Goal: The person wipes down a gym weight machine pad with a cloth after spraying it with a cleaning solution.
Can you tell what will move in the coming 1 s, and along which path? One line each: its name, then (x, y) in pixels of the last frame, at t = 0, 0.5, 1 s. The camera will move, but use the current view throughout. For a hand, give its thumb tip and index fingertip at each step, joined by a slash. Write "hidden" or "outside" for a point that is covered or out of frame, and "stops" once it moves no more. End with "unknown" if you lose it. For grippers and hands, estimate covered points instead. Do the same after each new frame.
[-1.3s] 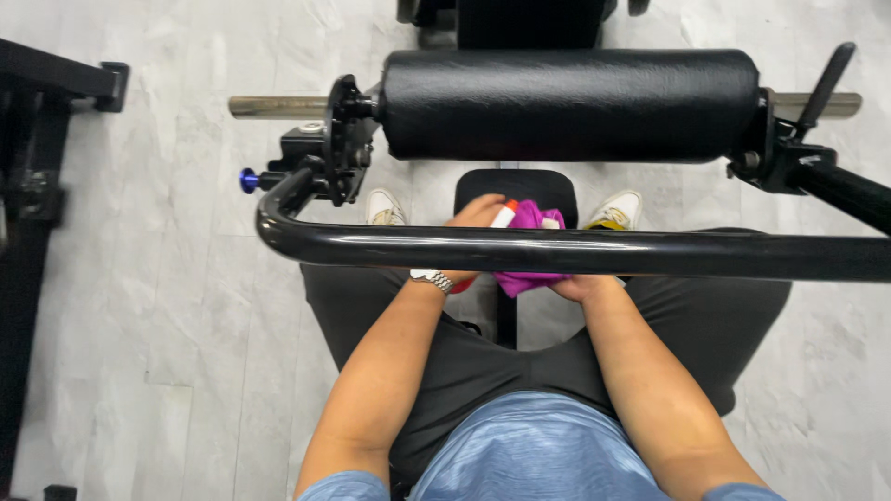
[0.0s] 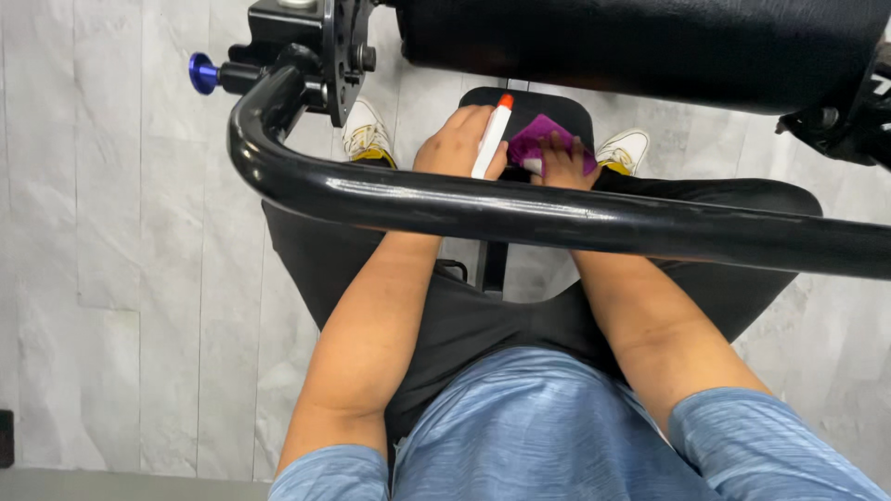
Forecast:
purple cleaning cloth: (547, 145) (567, 146) (511, 152)
left hand: (510, 152)/(502, 115) (515, 162)/(509, 121) (513, 171)/(507, 134)
right hand: (528, 173)/(536, 128) (540, 173)/(562, 143) (476, 187)/(467, 165)

